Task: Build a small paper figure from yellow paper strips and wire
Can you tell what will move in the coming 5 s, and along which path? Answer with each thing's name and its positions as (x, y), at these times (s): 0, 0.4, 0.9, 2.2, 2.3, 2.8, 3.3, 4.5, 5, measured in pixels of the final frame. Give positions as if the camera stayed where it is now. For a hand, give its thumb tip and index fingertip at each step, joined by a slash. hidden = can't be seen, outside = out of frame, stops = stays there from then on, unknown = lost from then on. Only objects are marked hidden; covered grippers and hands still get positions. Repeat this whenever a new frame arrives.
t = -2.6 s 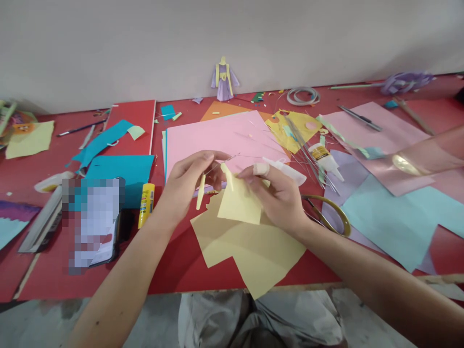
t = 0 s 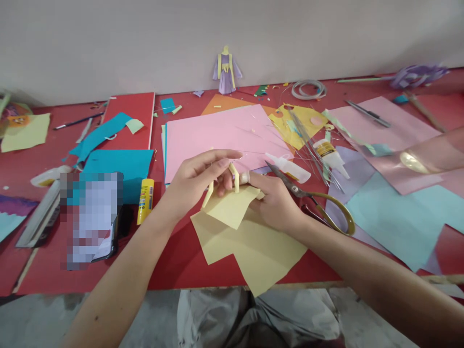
wire figure with yellow paper limbs: (224, 174) (208, 156) (206, 156) (211, 160) (211, 160) (213, 161) (221, 167) (223, 171) (223, 172)
small yellow paper square: (232, 205) (239, 183) (238, 178) (234, 188) (234, 188) (233, 189) (234, 191) (237, 190) (237, 190)
left hand: (232, 160)/(246, 157) (208, 146)/(221, 136) (204, 148)/(220, 139) (210, 151)/(227, 146) (211, 151)/(228, 146) (214, 151)/(228, 147) (229, 164)/(242, 162) (235, 171)/(246, 170) (234, 170)/(244, 168)
right hand: (239, 195)/(231, 194) (233, 188)/(240, 201) (233, 186)/(251, 199) (233, 192)/(244, 199) (234, 193)/(244, 199) (233, 194)/(243, 198) (229, 200)/(238, 202) stops

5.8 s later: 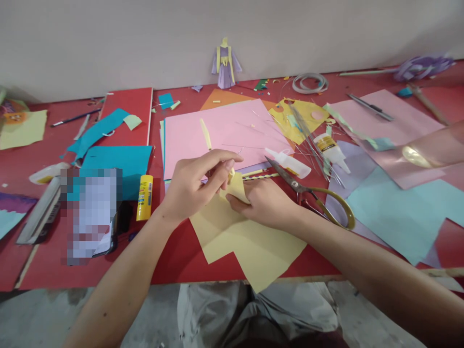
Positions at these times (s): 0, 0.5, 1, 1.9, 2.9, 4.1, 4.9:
left hand: (231, 164)/(243, 163) (237, 174)/(243, 173) (236, 174)/(244, 173) (237, 176)/(243, 173) (237, 178)/(242, 177) (236, 178)/(240, 176) (236, 183)/(237, 178)

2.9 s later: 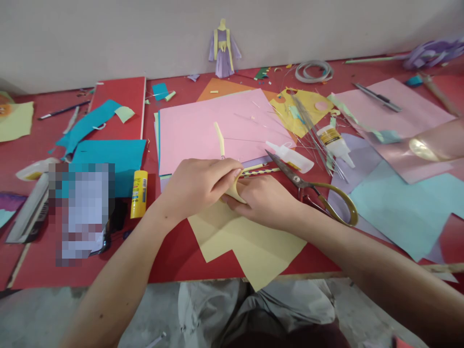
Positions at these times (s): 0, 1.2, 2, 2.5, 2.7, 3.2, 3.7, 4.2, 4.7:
wire figure with yellow paper limbs: (223, 154) (223, 155) (228, 162) (227, 162) (227, 162) (229, 162) (228, 158) (205, 143) (225, 157)
small yellow paper square: (234, 189) (233, 190) (235, 189) (234, 190) (235, 190) (231, 192) (235, 195) (254, 146) (248, 170)
left hand: (236, 173)/(241, 172) (235, 173)/(239, 171) (235, 179)/(236, 174) (234, 178)/(236, 173) (233, 179)/(235, 173) (230, 180)/(224, 182) (233, 174)/(240, 170) (203, 132)/(220, 128) (224, 146)/(240, 140)
right hand: (227, 198)/(234, 196) (225, 197)/(232, 193) (227, 198)/(229, 194) (227, 199)/(230, 194) (227, 199)/(230, 193) (227, 203)/(232, 199) (231, 202)/(239, 209) (263, 154)/(278, 173) (251, 175)/(266, 189)

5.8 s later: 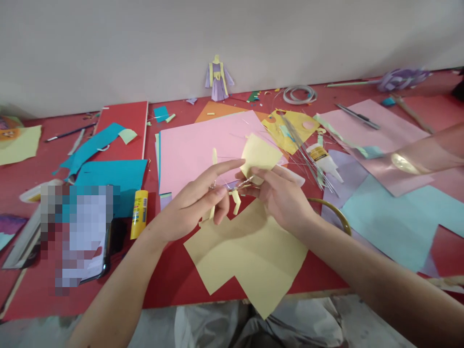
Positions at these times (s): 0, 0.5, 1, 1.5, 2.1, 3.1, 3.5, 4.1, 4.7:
wire figure with yellow paper limbs: (228, 188) (218, 182) (219, 184) (220, 190) (222, 189) (227, 191) stops
small yellow paper square: (260, 157) (251, 162) (242, 172) (247, 177) (245, 177) (243, 176) (245, 176) (241, 171) (243, 171)
left hand: (227, 186)/(243, 161) (219, 175)/(229, 149) (221, 177)/(226, 149) (223, 179)/(227, 188) (228, 199)/(224, 192) (233, 199)/(227, 194) (230, 195)/(223, 197) (228, 186)/(223, 194) (231, 186)/(227, 190)
right hand: (251, 168)/(247, 169) (245, 170)/(241, 175) (243, 171)/(230, 180) (231, 187)/(230, 188) (234, 184)/(229, 186) (239, 177)/(239, 186) (238, 177)/(238, 189) (233, 186)/(234, 192) (234, 188)/(240, 196)

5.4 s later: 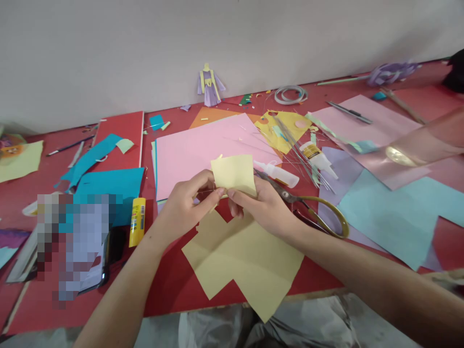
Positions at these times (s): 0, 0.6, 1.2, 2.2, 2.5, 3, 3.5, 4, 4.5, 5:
wire figure with yellow paper limbs: (218, 192) (215, 187) (216, 183) (217, 184) (217, 184) (218, 185) (219, 182) stops
small yellow paper square: (233, 174) (233, 185) (234, 193) (233, 197) (233, 198) (233, 199) (233, 198) (233, 199) (234, 199) (234, 202)
left hand: (224, 190)/(223, 192) (221, 192)/(212, 197) (221, 196)/(211, 200) (220, 196)/(217, 198) (221, 197)/(219, 198) (222, 197)/(216, 201) (222, 197)/(215, 202) (222, 197)/(216, 201) (223, 198)/(217, 199) (224, 200)/(224, 193)
right hand: (227, 191)/(234, 203) (223, 200)/(226, 203) (223, 205)/(226, 206) (225, 205)/(231, 207) (225, 205)/(232, 207) (226, 207)/(231, 207) (225, 208)/(228, 209) (226, 209)/(228, 209) stops

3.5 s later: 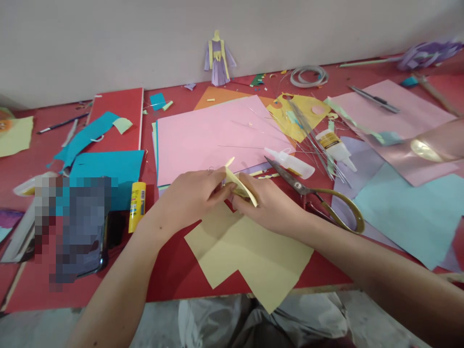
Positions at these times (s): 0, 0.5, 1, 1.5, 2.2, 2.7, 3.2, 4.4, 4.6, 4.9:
wire figure with yellow paper limbs: (226, 168) (226, 169) (227, 168) (228, 167) (233, 166) (232, 167) (227, 183) (231, 179) stops
small yellow paper square: (241, 187) (241, 187) (242, 187) (242, 191) (247, 198) (252, 195) (251, 187) (252, 177) stops
left hand: (229, 185)/(222, 190) (230, 185)/(222, 189) (230, 186)/(224, 187) (232, 189)/(231, 181) (236, 192)/(233, 180) (241, 190)/(237, 180) (231, 196)/(245, 169) (232, 197)/(240, 182) (232, 196)/(238, 185) (232, 195)/(234, 189)
right hand: (232, 197)/(236, 197) (233, 197)/(235, 198) (233, 197)/(238, 198) (235, 201)/(236, 200) (243, 205)/(241, 201) (235, 200)/(235, 203) (232, 194)/(248, 208) (230, 182)/(238, 196) (231, 184)/(239, 197) (236, 188)/(241, 204)

